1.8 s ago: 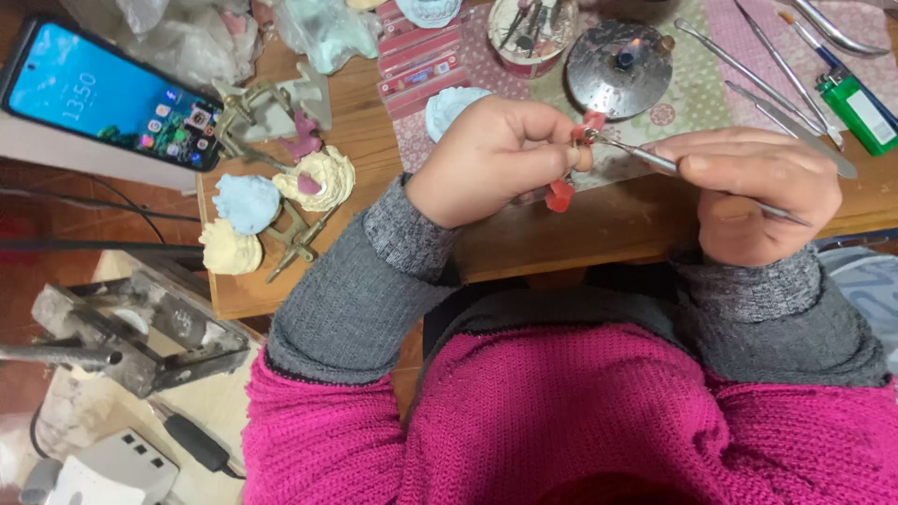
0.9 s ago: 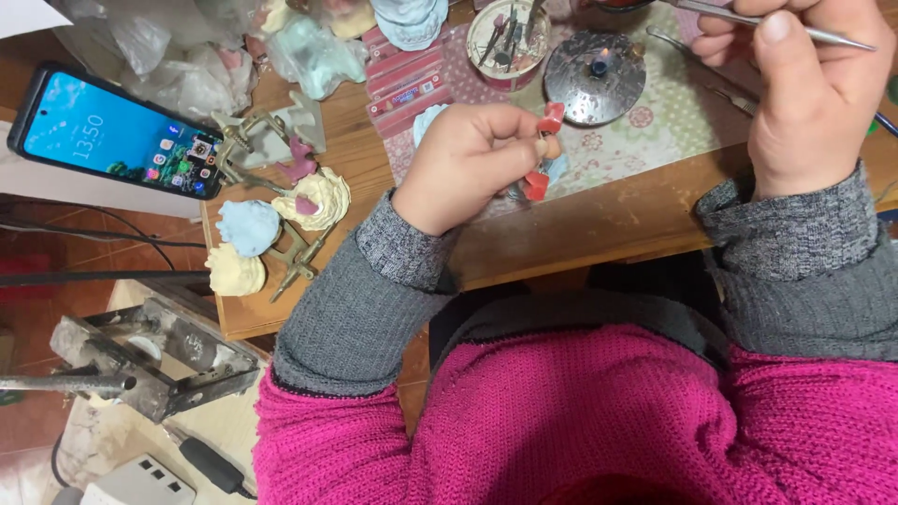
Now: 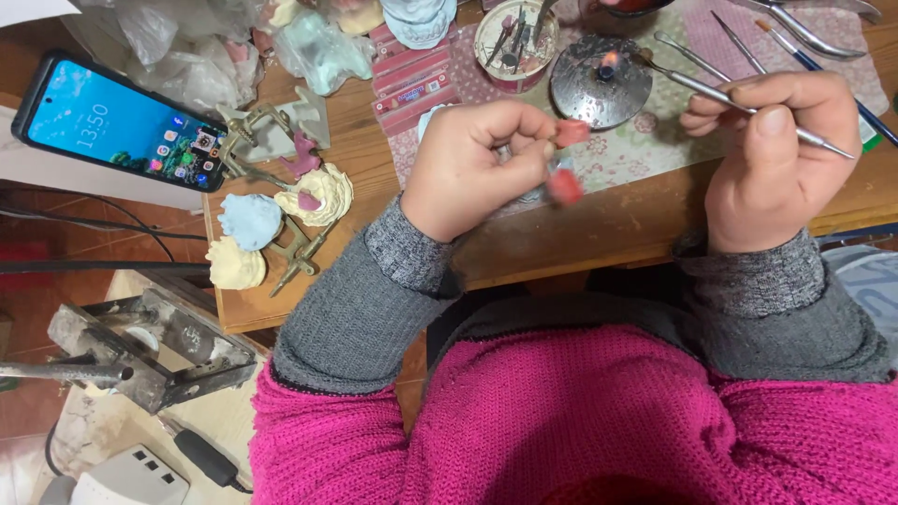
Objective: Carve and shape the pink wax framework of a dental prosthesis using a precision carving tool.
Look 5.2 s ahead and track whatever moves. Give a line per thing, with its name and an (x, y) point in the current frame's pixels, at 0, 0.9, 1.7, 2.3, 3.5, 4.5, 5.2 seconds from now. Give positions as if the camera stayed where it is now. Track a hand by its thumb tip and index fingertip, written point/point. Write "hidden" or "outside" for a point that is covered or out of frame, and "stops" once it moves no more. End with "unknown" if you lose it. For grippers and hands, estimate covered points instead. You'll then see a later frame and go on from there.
partial denture with metal frame and pink wax: (558, 157) (559, 149) (553, 161) (549, 115) (553, 125) (565, 136) (569, 132)
metal wax carving tool: (744, 107) (743, 114) (745, 113) (743, 113) (708, 100) (705, 103) (784, 22)
left hand: (543, 150)/(550, 139) (527, 162)/(551, 140) (516, 177)/(545, 168) (528, 136)/(521, 120) (534, 127)/(543, 126) (554, 145)/(551, 145) (554, 142)/(548, 140)
right hand: (777, 113)/(751, 108) (775, 118)/(747, 123) (778, 122)/(751, 118) (781, 124)/(751, 119) (722, 90)/(696, 97) (717, 95)/(691, 97) (805, 46)/(763, 51)

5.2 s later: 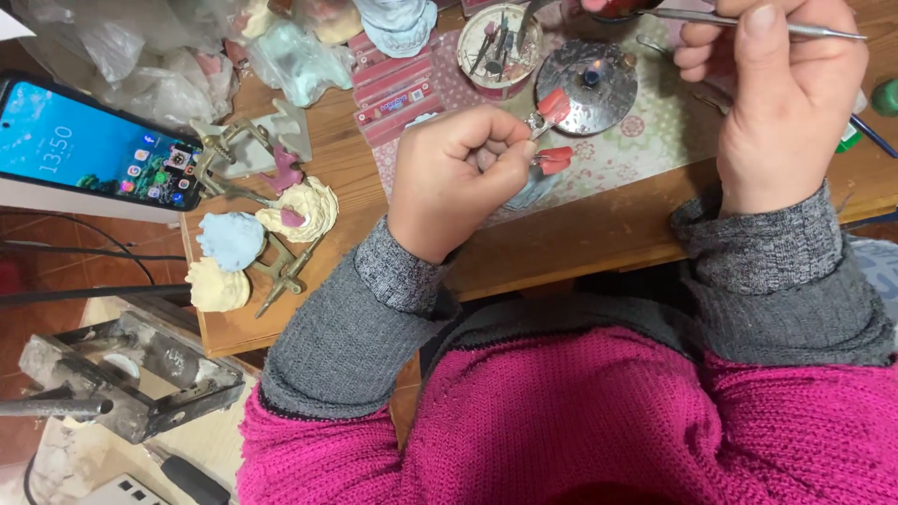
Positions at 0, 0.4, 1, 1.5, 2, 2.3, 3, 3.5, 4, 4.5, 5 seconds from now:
metal wax carving tool: (744, 22) (749, 48) (694, 125) (690, 133) (693, 128) (700, 131) (710, 119) (708, 119) (709, 121) (721, 106) (740, 33)
right hand: (764, 46)/(726, 51) (775, 72)/(737, 77) (743, 124)/(717, 122) (733, 130)/(714, 118) (767, 125)/(746, 110) (806, 110)/(781, 98) (794, 119)/(770, 112) (743, 121)/(726, 117) (744, 122)/(727, 115) (778, 109)/(742, 93) (787, 52)/(749, 52)

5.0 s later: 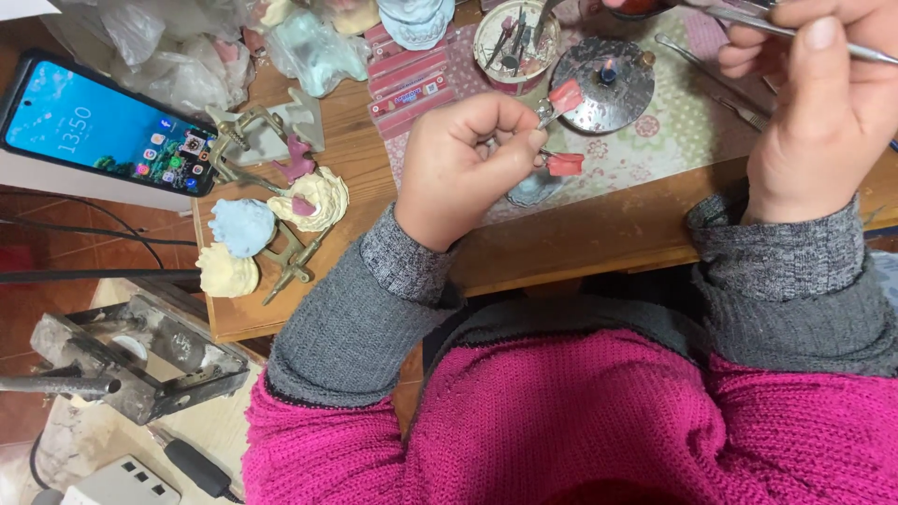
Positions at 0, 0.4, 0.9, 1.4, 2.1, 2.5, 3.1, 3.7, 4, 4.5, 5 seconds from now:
partial denture with metal frame and pink wax: (550, 133) (547, 130) (563, 130) (576, 142) (568, 174) (556, 161) (555, 151) (558, 143) stops
metal wax carving tool: (779, 31) (696, 109) (662, 103) (649, 102) (635, 111) (702, 97) (688, 92) (694, 94) stops
left hand: (537, 142)/(535, 138) (528, 139)/(535, 131) (541, 142)/(547, 138) (554, 150)/(564, 130) (557, 192)/(553, 171) (533, 158)/(528, 153) (542, 158)/(529, 150) (535, 153)/(531, 141) stops
right hand: (828, 53)/(786, 52) (620, 166)/(681, 146) (587, 175)/(661, 143) (606, 178)/(662, 127) (604, 181)/(644, 132) (697, 103)/(682, 65) (701, 92)/(673, 77) (709, 84)/(684, 74) (710, 85)/(693, 90) stops

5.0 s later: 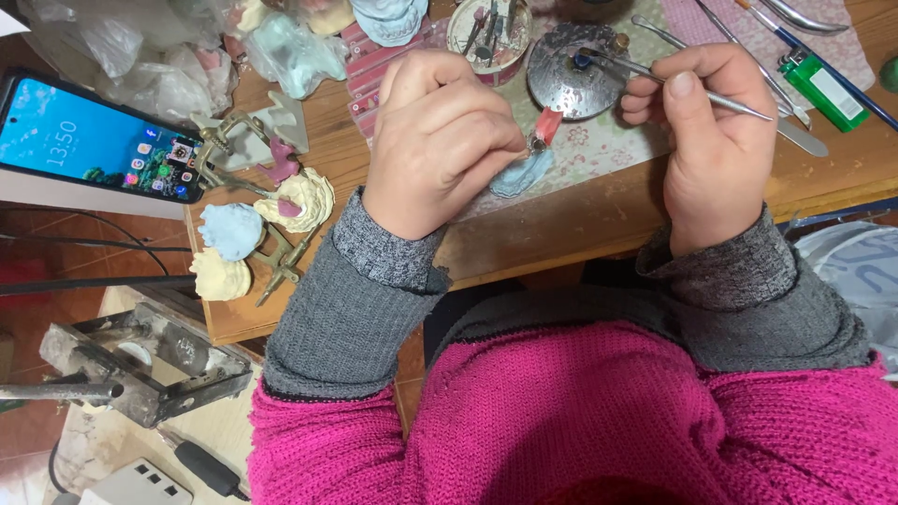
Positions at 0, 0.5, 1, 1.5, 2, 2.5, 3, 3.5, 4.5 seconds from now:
partial denture with metal frame and pink wax: (539, 137) (540, 139) (541, 140) (540, 142) (542, 146) (539, 146) (539, 147) (548, 149) (556, 151)
metal wax carving tool: (675, 84) (676, 85) (676, 85) (674, 92) (642, 167) (640, 168) (649, 168) (653, 164) (674, 149)
left hand: (517, 151)/(511, 138) (517, 153)/(514, 141) (517, 153)/(514, 141) (517, 153)/(514, 140) (519, 155)/(520, 144) (516, 150)/(520, 146) (519, 154)/(520, 147) (516, 160)/(523, 150) (516, 174)/(531, 157)
right hand: (680, 73)/(666, 78) (682, 73)/(668, 78) (680, 76)/(669, 78) (681, 86)/(654, 69) (638, 179)/(614, 157) (634, 182)/(612, 159) (643, 178)/(620, 156) (658, 170)/(631, 156) (686, 156)/(650, 143)

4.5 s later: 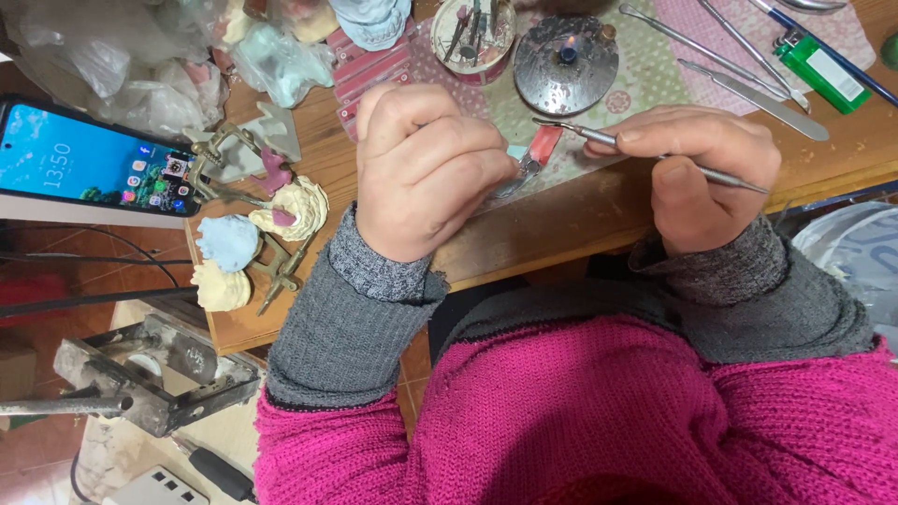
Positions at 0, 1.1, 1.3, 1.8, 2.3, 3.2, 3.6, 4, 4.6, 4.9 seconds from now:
partial denture with metal frame and pink wax: (533, 157) (530, 160) (530, 157) (529, 152) (522, 155) (506, 175) stops
metal wax carving tool: (651, 150) (640, 175) (633, 185) (696, 104) outside (673, 91) (662, 105) (673, 112) (673, 110) (666, 120)
left hand: (495, 182)/(508, 165) (492, 179)/(508, 164) (489, 182)/(508, 163) (496, 164)/(501, 155) (492, 162)/(496, 151) (475, 175)/(486, 161) stops
right hand: (663, 157)/(628, 144) (641, 193)/(618, 167) (629, 199)/(611, 176) (718, 118)/(699, 96) outside/(702, 14) (722, 68)/(688, 107) (700, 87)/(671, 114) (706, 99)/(682, 124) (711, 98)/(680, 110) (700, 110)/(670, 121)

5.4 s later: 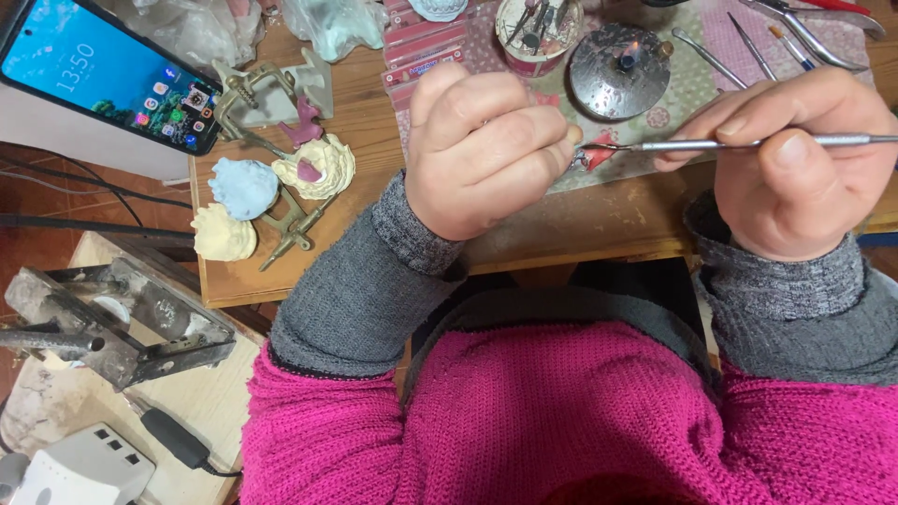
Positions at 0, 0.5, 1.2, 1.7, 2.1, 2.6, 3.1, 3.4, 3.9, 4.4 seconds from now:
partial denture with metal frame and pink wax: (577, 154) (578, 153) (567, 158) (576, 149) (603, 139) (608, 157) (577, 160) (582, 149) (579, 149) (588, 157)
metal wax carving tool: (741, 143) (751, 132) (801, 92) (693, 104) (727, 94) (683, 77) (777, 79) (777, 59) (643, 118) (659, 107)
left hand: (550, 148)/(571, 140) (560, 137)/(558, 145) (573, 151)/(538, 152) (580, 160)/(558, 162) (571, 138)/(597, 100) (579, 173)/(603, 142) (572, 154)/(591, 131) (574, 136)/(588, 118) (570, 137)/(583, 109) (571, 197)/(576, 153)
right hand: (784, 145)/(741, 144) (802, 136)/(766, 122) (880, 101)/(796, 101) (610, 186)/(686, 134) (635, 175)/(723, 115) (634, 161)/(697, 115) (775, 100)/(755, 41) (787, 65)/(746, 54) (593, 177)/(649, 136) (615, 167)/(672, 132)

